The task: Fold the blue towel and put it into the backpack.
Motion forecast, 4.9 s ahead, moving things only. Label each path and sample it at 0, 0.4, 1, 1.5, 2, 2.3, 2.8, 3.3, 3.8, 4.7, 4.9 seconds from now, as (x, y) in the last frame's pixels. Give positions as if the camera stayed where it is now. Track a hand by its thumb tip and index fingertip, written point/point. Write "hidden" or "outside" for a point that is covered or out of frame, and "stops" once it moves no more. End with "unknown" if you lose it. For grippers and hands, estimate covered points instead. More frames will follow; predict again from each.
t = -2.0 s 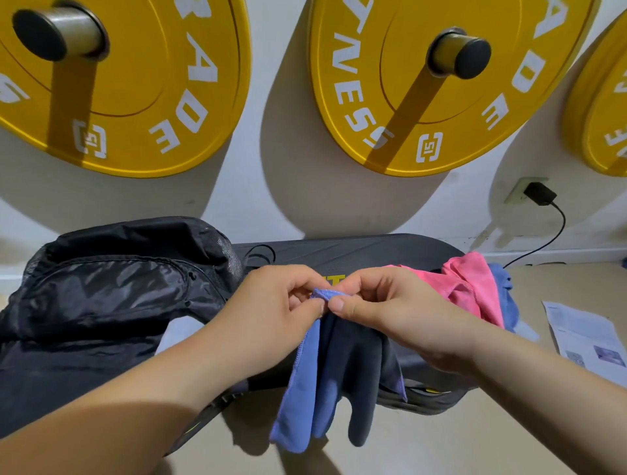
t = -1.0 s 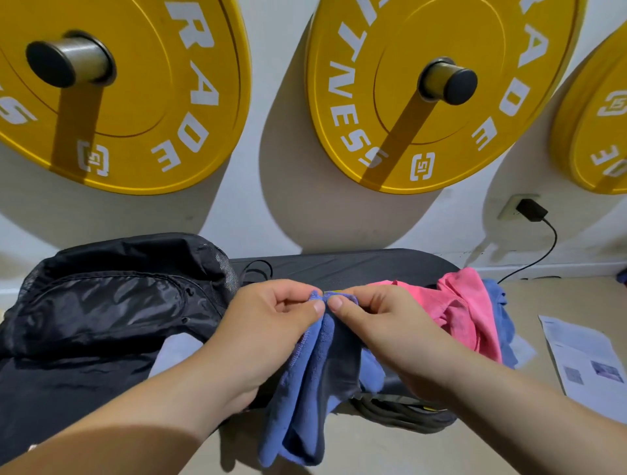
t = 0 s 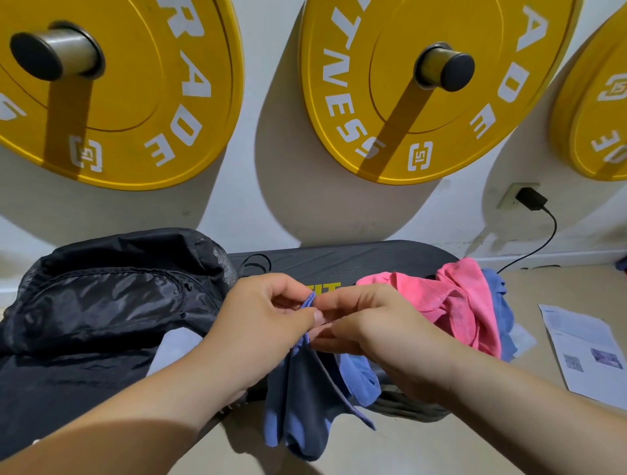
blue towel: (312, 392) (303, 362) (300, 333) (295, 327) (288, 336) (295, 333) (315, 291) (311, 311) (307, 324) (319, 226) (315, 264)
left hand: (315, 318)/(318, 306) (296, 283)/(310, 286) (245, 239)/(253, 237) (208, 241)/(215, 239) (217, 238)/(224, 236) (221, 232)/(228, 231) (202, 226)/(210, 220) (211, 233)/(215, 231) (211, 242)/(215, 244) (205, 208)/(210, 206) (223, 270)/(227, 270)
right hand: (334, 340)/(296, 324) (317, 322)/(315, 311) (388, 336)/(381, 338) (391, 311)/(400, 317) (377, 334)/(378, 340) (412, 344)/(404, 335) (444, 264)/(435, 252) (446, 276)/(437, 286) (443, 285)/(442, 296) (435, 207)/(429, 211) (409, 277)/(413, 286)

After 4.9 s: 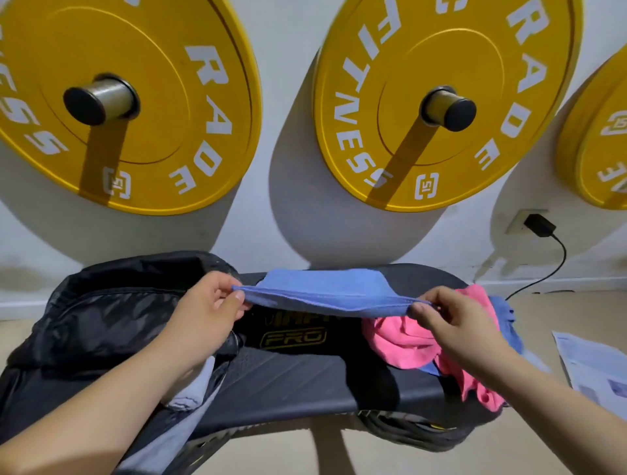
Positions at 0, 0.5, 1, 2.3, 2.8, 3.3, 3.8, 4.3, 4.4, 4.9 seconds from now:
blue towel: (323, 292) (322, 382) (319, 354) (315, 349) (320, 321) (324, 322) (308, 337) stops
left hand: (237, 296)/(241, 295) (235, 398)/(235, 401) (252, 318)/(257, 319) (274, 309)/(271, 306) (300, 256)/(307, 242) (317, 346)/(304, 337) (276, 357)/(276, 350) (282, 402)/(276, 401) (284, 400)/(277, 400) (299, 395)/(288, 383)
right hand: (414, 306)/(418, 316) (407, 395)/(419, 404) (378, 315)/(387, 321) (349, 335)/(355, 328) (350, 320)/(359, 319) (353, 328)/(368, 328) (342, 351)/(362, 362) (325, 399)/(329, 383) (324, 390)/(329, 384) (337, 323)/(346, 329)

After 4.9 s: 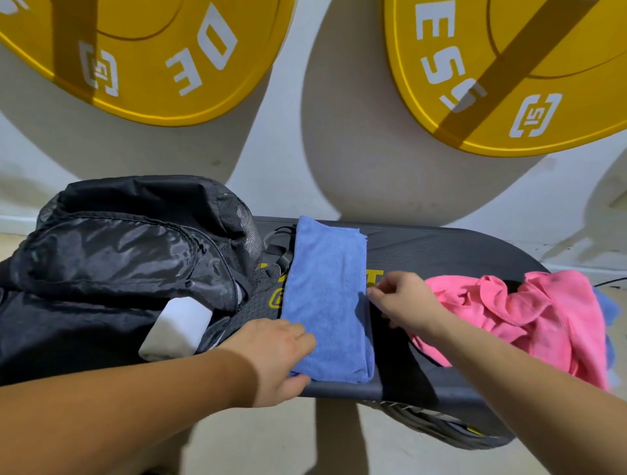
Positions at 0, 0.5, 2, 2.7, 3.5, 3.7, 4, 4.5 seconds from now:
blue towel: (328, 299) (326, 291) (329, 291) (325, 297) (325, 307) (326, 309) (325, 317) (324, 312)
left hand: (309, 374)/(298, 357) (331, 333)/(313, 336) (302, 389)/(297, 366) (283, 336)/(288, 338) (280, 379)/(292, 372) (286, 358)/(301, 355) (288, 346)/(286, 340) (286, 360)/(299, 353)
right hand: (368, 291)/(378, 300) (360, 267)/(375, 301) (361, 239)/(359, 236) (347, 353)/(352, 353) (342, 403)/(350, 389) (349, 387)/(350, 380) (344, 349)/(356, 350) (349, 377)/(352, 356)

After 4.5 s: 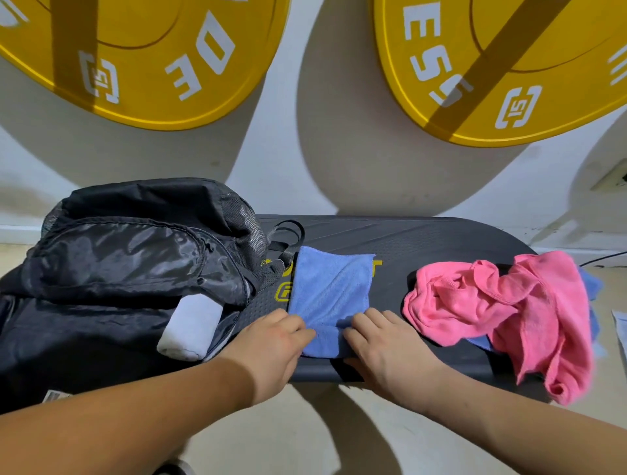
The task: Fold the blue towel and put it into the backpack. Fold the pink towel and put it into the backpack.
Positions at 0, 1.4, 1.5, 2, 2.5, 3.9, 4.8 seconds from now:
blue towel: (329, 302) (333, 320) (332, 319) (326, 317) (328, 335) (103, 349) (129, 318)
left hand: (296, 347)/(308, 341) (309, 352)/(309, 340) (295, 358)/(304, 333) (306, 315)/(312, 310) (315, 352)/(311, 331) (95, 368)/(82, 372) (195, 285)/(202, 290)
right hand: (356, 361)/(357, 342) (348, 313)/(355, 307) (344, 308)/(351, 308) (341, 307)/(342, 296) (349, 330)/(346, 313) (183, 297)/(195, 272) (256, 283)/(266, 277)

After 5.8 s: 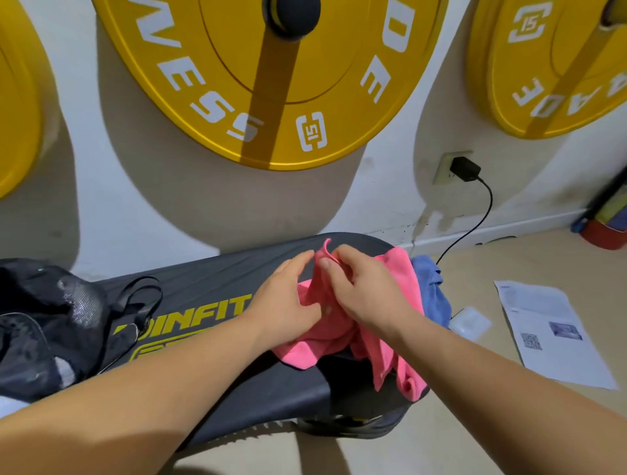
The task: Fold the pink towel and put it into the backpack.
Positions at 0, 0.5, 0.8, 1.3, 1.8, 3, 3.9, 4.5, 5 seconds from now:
pink towel: (323, 313) (243, 294) (84, 387) outside (22, 462) outside outside outside outside
left hand: (325, 303)/(318, 255) (209, 331)/(209, 317) (7, 358)/(12, 369) outside outside (24, 367)/(37, 364) (23, 354)/(43, 342) (33, 347)/(59, 336) outside/(7, 329)
right hand: (325, 260)/(338, 279) (287, 138)/(281, 170) (219, 162)/(183, 156) outside (266, 234)/(264, 268) (125, 325)/(128, 310) (28, 351)/(52, 321) (46, 349)/(39, 330) (59, 343)/(47, 299)

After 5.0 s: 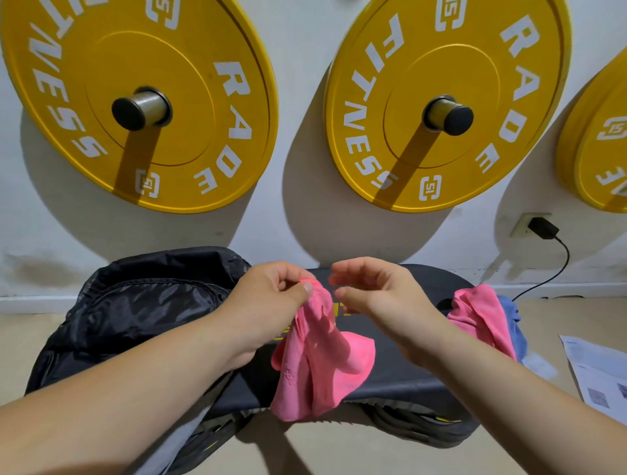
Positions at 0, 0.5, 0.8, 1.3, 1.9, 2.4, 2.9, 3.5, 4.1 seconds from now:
pink towel: (318, 357) (327, 354) (320, 349) (336, 327) (342, 348) (343, 311) (340, 371) (337, 324) (340, 333)
left hand: (307, 285)/(315, 285) (284, 223)/(295, 224) (267, 231)/(276, 232) (245, 262)/(254, 264) (247, 277)/(256, 279) (253, 254)/(261, 257) (259, 279)/(268, 283) (275, 270)/(285, 270) (281, 337)/(281, 345)
right hand: (341, 296)/(334, 273) (325, 320)/(333, 310) (352, 374)/(364, 372) (408, 296)/(400, 288) (427, 269)/(434, 271) (453, 265)/(448, 256) (448, 277)/(441, 279) (401, 258)/(396, 262) (404, 333)/(402, 332)

